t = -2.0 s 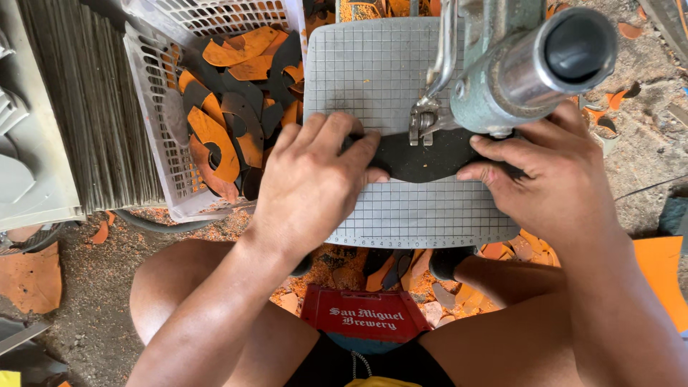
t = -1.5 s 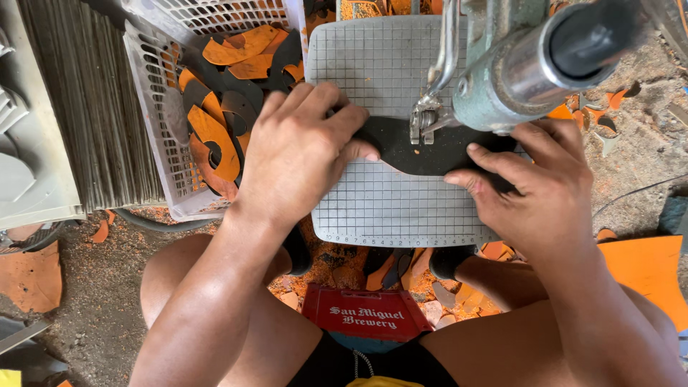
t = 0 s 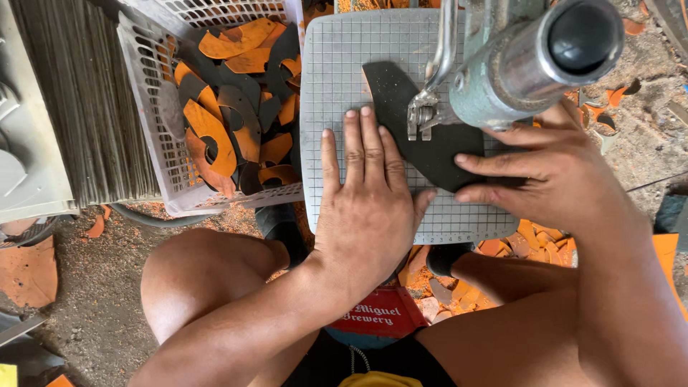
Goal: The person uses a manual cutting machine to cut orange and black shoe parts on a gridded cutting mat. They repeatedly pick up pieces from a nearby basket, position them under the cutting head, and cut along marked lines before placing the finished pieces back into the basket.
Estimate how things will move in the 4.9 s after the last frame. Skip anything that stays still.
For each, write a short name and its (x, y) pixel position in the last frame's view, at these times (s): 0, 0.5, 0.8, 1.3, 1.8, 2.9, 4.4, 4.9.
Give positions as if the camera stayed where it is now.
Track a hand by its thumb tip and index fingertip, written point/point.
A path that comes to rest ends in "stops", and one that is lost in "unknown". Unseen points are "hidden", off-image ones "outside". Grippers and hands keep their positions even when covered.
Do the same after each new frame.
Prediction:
curved black and orange shoe part: (435, 145) (428, 144) (429, 145) (424, 143) (421, 132) (425, 107) (423, 91) (423, 85)
left hand: (432, 195)/(380, 130) (423, 166)/(381, 103) (403, 150)/(383, 92) (396, 135)/(394, 74) (397, 123)/(397, 64) (425, 178)/(385, 132) (403, 148)/(394, 84) (401, 136)/(403, 69)
right hand: (466, 202)/(464, 160) (424, 208)/(441, 167) (412, 205)/(428, 165) (398, 194)/(418, 155) (394, 185)/(416, 147) (451, 162)/(452, 129) (443, 144)/(447, 120) (440, 137)/(446, 120)

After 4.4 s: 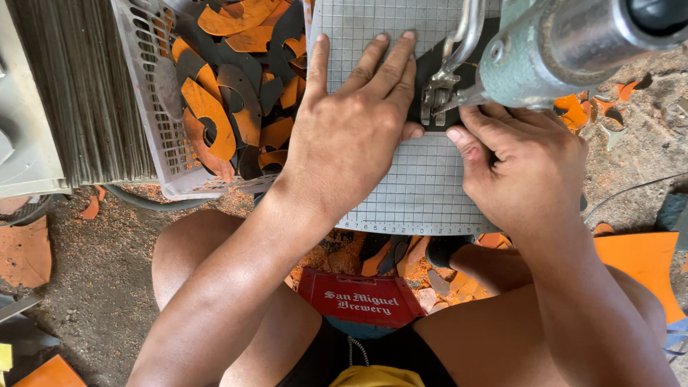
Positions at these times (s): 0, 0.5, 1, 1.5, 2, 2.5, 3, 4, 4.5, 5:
curved black and orange shoe part: (441, 70) (441, 64) (439, 39) (289, 19) hidden hidden hidden (205, 90) stops
curved black and orange shoe part: hidden hidden hidden hidden hidden hidden (391, 292) (421, 150) (417, 141) (422, 139)
left hand: (413, 134)/(407, 64) (412, 121)/(418, 47) (414, 94)/(431, 39) (259, 68)/(203, 7) (231, 111)/(189, 80) (257, 112)/(213, 87) (274, 64)/(257, 57) (369, 164)/(375, 116) (372, 154)/(377, 107) (378, 159)/(374, 115)
right hand: (457, 130)/(463, 104) (454, 123)/(461, 104) (457, 120)/(463, 107) (574, 103)/(601, 88) (365, 215)/(384, 208) (335, 216)/(352, 209) (407, 325)/(385, 254) (448, 189)/(452, 163) (447, 181)/(457, 152) (474, 162)/(464, 145)

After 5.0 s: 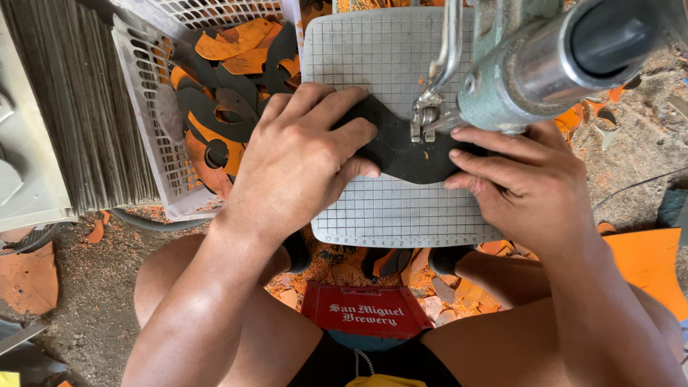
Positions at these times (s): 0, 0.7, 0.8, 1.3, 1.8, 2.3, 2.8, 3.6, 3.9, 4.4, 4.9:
curved black and orange shoe part: (414, 154) (425, 152) (425, 150) (423, 147) (424, 146) (411, 154) (415, 155) (421, 146) (420, 143) (421, 139) (415, 127)
left hand: (372, 175)/(366, 134) (393, 185)/(388, 147) (396, 186)/(390, 150) (407, 183)/(400, 163) (409, 197)/(395, 160) (371, 212)/(373, 176) (396, 216)/(385, 184) (429, 208)/(400, 188) (440, 202)/(405, 190) (405, 222)/(397, 166) (397, 202)/(388, 136)
right hand: (467, 173)/(455, 158) (464, 149)/(482, 115) (466, 145)/(487, 110) (475, 104)/(487, 96) (468, 108)/(491, 83) (436, 173)/(451, 141) (444, 156)/(458, 131) (449, 134)/(450, 111) (445, 125)/(444, 98) (424, 193)/(449, 170) (420, 194)/(444, 165)

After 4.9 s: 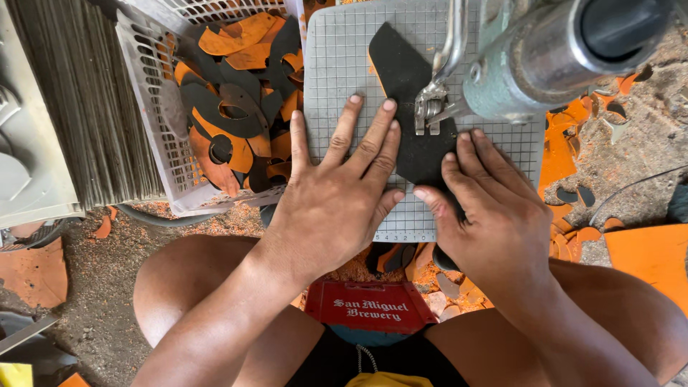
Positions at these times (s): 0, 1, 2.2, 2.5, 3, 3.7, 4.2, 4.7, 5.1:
curved black and orange shoe part: (419, 120) (414, 98) (396, 82) (390, 79) (388, 74) (383, 67) (367, 48) (231, 64) (195, 104)
left hand: (401, 196)/(392, 130) (409, 190)/(390, 127) (419, 184)/(389, 122) (421, 183)/(388, 122) (426, 181)/(389, 118) (426, 173)/(385, 111) (398, 146)/(375, 76) (220, 116)/(161, 89) (274, 140)/(229, 132)
right hand: (424, 188)/(449, 159) (440, 170)/(455, 132) (464, 135)/(461, 118) (465, 133)/(462, 119) (451, 122)/(465, 101) (464, 108)/(473, 77) (462, 75)/(456, 54) (546, 50)/(554, 30) (361, 201)/(362, 189)

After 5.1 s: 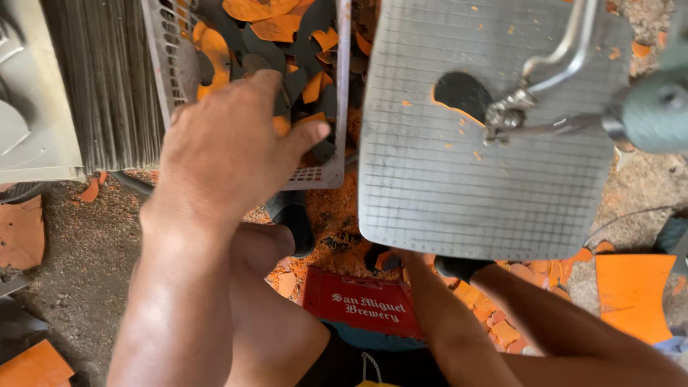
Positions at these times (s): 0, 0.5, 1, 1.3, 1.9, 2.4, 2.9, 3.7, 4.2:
curved black and orange shoe part: hidden hidden (471, 213) (478, 198) (472, 162) (472, 186) (476, 193) (472, 157) (476, 157)
left hand: (320, 127)/(268, 111) (337, 122)/(282, 100) (417, 154)/(412, 126) (420, 223)/(434, 173) (421, 179)/(439, 121) (423, 211)/(447, 120) (424, 221)/(433, 144) (421, 178)/(439, 106) (432, 187)/(433, 121)
right hand: (381, 200)/(384, 187) (364, 221)/(361, 207) (516, 240)/(535, 223) (509, 240)/(520, 201) (508, 210)/(515, 180) (509, 219)/(509, 203) (489, 252)/(543, 175) (507, 194)/(510, 172) (545, 171)/(528, 163)

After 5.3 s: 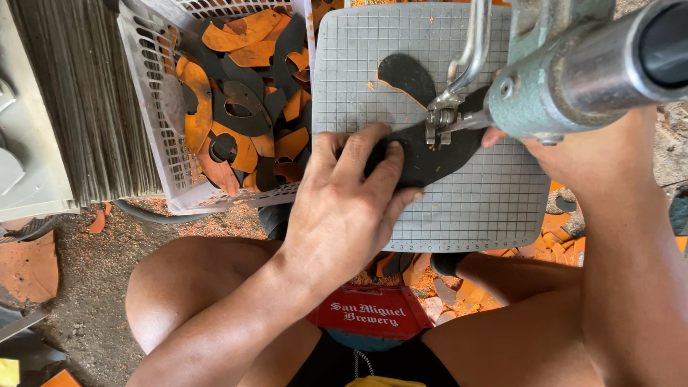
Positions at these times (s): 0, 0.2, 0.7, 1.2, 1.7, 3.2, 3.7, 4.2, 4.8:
curved black and orange shoe part: (432, 153) (434, 153) (428, 160) (425, 156) (431, 152) (429, 145) (431, 140) (428, 128) (425, 116)
small black teardrop offcut: (406, 76) (406, 76) (406, 76) (406, 76) (406, 76) (367, 27) hidden hidden hidden
left hand: (412, 196)/(396, 149) (418, 197)/(398, 152) (387, 224)/(392, 172) (388, 219)/(385, 178) (418, 222)/(403, 189) (373, 156)/(376, 91) (396, 198)/(405, 146) (402, 193)/(407, 144) (405, 189)/(408, 137)
right hand: (487, 117)/(512, 97) (488, 104)/(511, 79) (463, 166)/(479, 140) (445, 186)/(464, 155) (457, 161)/(471, 136) (409, 213)/(448, 182) (431, 203)/(455, 174) (442, 194)/(460, 162) (450, 184)/(465, 146)

